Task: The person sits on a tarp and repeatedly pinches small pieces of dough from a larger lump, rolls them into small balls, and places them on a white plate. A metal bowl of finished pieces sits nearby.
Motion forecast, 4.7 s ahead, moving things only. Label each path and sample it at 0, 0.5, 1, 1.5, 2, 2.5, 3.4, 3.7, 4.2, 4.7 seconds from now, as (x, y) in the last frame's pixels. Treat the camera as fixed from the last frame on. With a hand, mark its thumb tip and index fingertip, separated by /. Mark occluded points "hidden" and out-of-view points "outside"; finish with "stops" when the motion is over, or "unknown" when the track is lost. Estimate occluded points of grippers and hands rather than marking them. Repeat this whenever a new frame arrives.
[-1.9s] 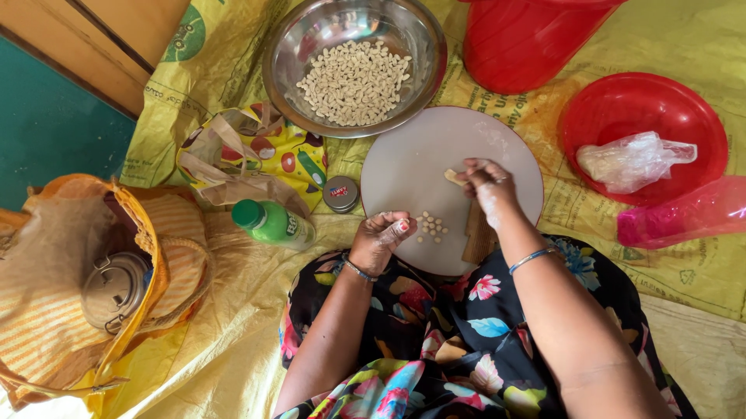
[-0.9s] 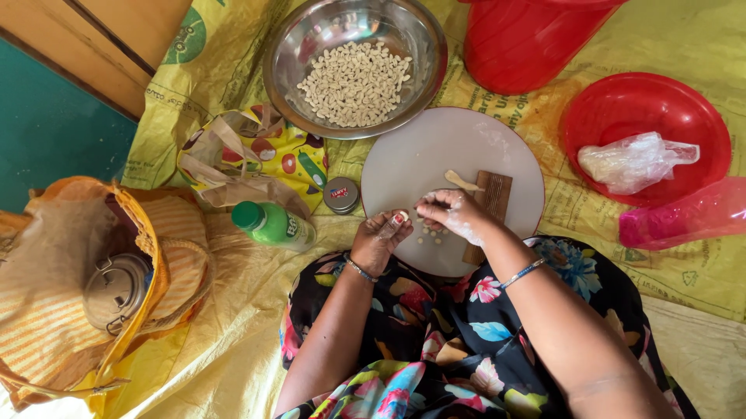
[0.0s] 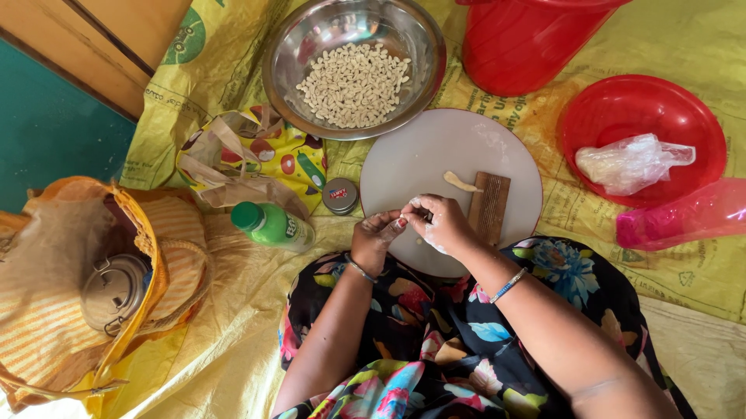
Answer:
strip of pale dough: (462, 183) (462, 183) (462, 183) (462, 183) (462, 183) (462, 183) (417, 215) (411, 219) (417, 200) (445, 176)
left hand: (402, 223)/(401, 215) (404, 222)/(403, 212) (397, 225)/(403, 220) (402, 226)/(406, 228) (408, 228)/(413, 232) (382, 214)/(390, 226) (405, 225)/(400, 224) (401, 224)/(394, 221) (399, 225)/(392, 219) (400, 223)/(399, 216)
right hand: (408, 217)/(406, 213) (410, 214)/(406, 211) (405, 224)/(400, 207) (408, 231)/(409, 222) (415, 233)/(417, 227) (453, 217)/(450, 209) (426, 220)/(420, 208) (418, 228)/(408, 205) (424, 206)/(420, 199) (443, 201)/(436, 191)

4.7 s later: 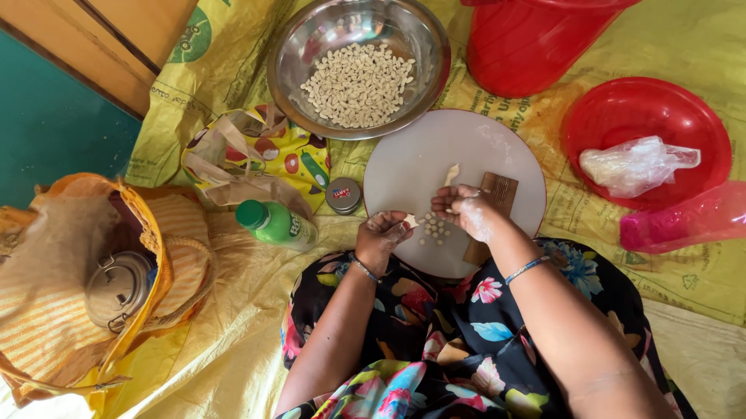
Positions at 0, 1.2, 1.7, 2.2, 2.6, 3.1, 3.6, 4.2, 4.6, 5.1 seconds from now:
left hand: (405, 224)/(403, 217) (402, 221)/(397, 213) (402, 217)/(406, 210) (400, 221)/(410, 220) (401, 219)/(410, 220) (404, 222)/(410, 223) (389, 217)/(400, 219) (405, 222)/(413, 221) (410, 225)/(410, 228) (412, 235)/(411, 229)
right hand: (447, 203)/(441, 193) (409, 221)/(407, 210) (413, 214)/(409, 210) (407, 230)/(404, 208) (412, 223)/(410, 214) (413, 226)/(410, 214) (420, 210)/(423, 209) (461, 211)/(455, 206) (463, 227)/(456, 214) (455, 221)/(452, 216)

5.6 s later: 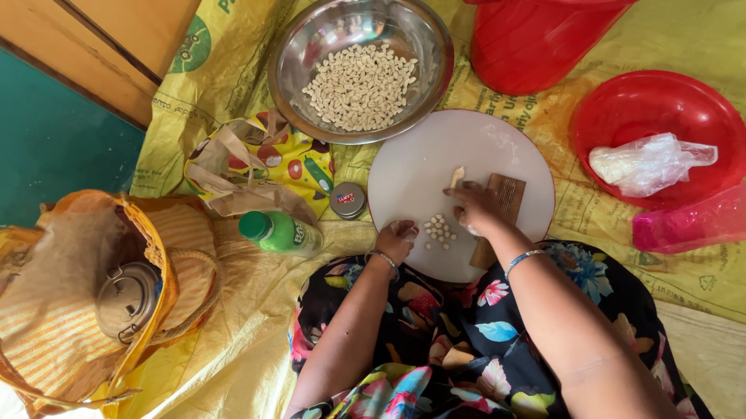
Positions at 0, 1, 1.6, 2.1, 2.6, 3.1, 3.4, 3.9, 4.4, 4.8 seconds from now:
strip of pale dough: (457, 177) (411, 224) (413, 225) (416, 227) (409, 238) (403, 249) (399, 255) (395, 252) (396, 252) (400, 248)
left hand: (415, 231)/(413, 225) (409, 222)/(414, 225) (413, 224)/(415, 227) (413, 222)/(417, 229) (417, 223)/(422, 231) (413, 225)/(421, 236) (405, 231)/(420, 228) (406, 217)/(407, 221) stops
right hand: (457, 209)/(450, 189) (416, 225)/(418, 218) (420, 224)/(419, 216) (423, 229)/(416, 218) (423, 226)/(419, 214) (421, 224)/(420, 217) (433, 216)/(431, 207) (416, 221)/(412, 212) stops

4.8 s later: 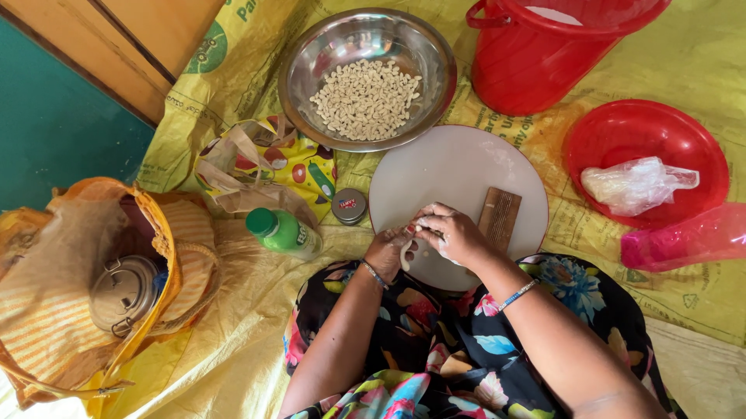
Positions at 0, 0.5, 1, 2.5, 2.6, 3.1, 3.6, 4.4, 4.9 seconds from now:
strip of pale dough: (404, 256) (405, 254) (409, 255) (414, 240) (414, 239) hidden hidden hidden (399, 257)
small dough ball: hidden hidden hidden hidden hidden (428, 233) (422, 227) (414, 224) (413, 226)
left hand: (412, 228)/(418, 231) (410, 226)/(416, 227) (409, 256)/(416, 225) (413, 232)/(415, 240) (414, 232)/(415, 239) (420, 238)/(422, 244) (417, 233)/(418, 235) (415, 230)/(414, 222) (406, 228)/(412, 235)
right hand: (417, 233)/(416, 223) (422, 228)/(425, 219) (460, 236)/(446, 224) (424, 239)/(422, 225) (423, 240)/(420, 226) (424, 239)/(424, 237) (425, 230)/(424, 225) (422, 227)/(418, 222) (414, 234)/(415, 226)

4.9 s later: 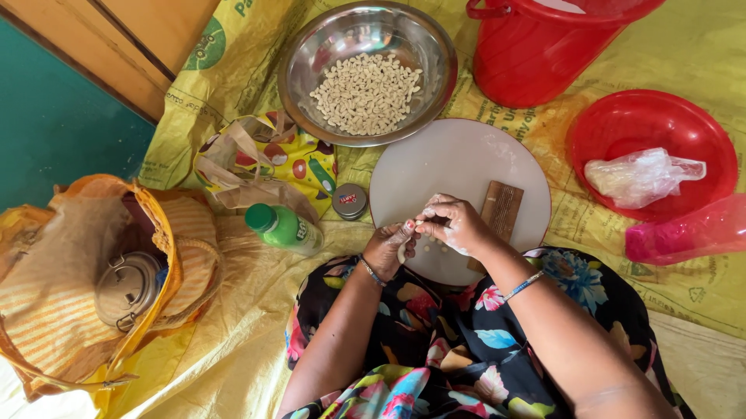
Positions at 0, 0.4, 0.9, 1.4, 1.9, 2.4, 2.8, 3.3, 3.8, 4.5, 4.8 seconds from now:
small dough ball: hidden hidden hidden hidden hidden (433, 218) (420, 224) stops
left hand: (409, 223)/(415, 230) (410, 222)/(417, 231) (408, 240)/(415, 225) (414, 242)/(412, 228) (412, 240)/(411, 225) (413, 235)/(413, 230) (418, 229)/(415, 228) (416, 234)/(418, 220) (414, 231)/(418, 229) stops
right hand: (417, 230)/(418, 221) (416, 233)/(416, 219) (440, 212)/(441, 206) (465, 226)/(456, 217) (424, 241)/(422, 230) (432, 225)/(430, 221) (424, 227)/(421, 223) (425, 220)/(422, 217) (421, 232)/(416, 221) (421, 230)/(421, 220) (419, 232)/(411, 219)

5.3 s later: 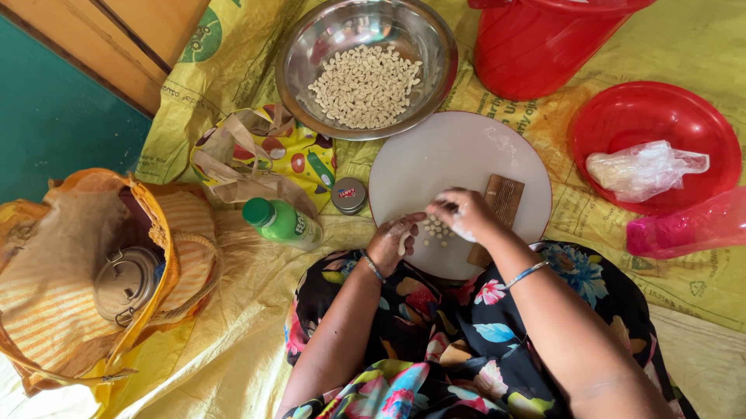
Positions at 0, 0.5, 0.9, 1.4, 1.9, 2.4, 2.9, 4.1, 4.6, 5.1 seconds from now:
strip of pale dough: (402, 243) (406, 242) (410, 241) (410, 238) (400, 232) (384, 214) (382, 213) (391, 218) (390, 217) hidden
left hand: (408, 224)/(421, 221) (406, 233)/(410, 225) (415, 231)/(410, 219) (414, 228)/(407, 213) (387, 203)/(412, 210) (321, 216)/(372, 188) (318, 214)/(372, 186) (328, 208)/(380, 189) (359, 202)/(394, 191) (407, 216)/(413, 219)
right hand: (433, 210)/(434, 202) (462, 210)/(456, 201) (423, 237)/(418, 222) (425, 225)/(423, 219) (420, 219)/(417, 213) (402, 264)/(373, 239) (396, 273)/(356, 243) (404, 253)/(369, 226) (389, 238)/(385, 233) (414, 224)/(403, 201)

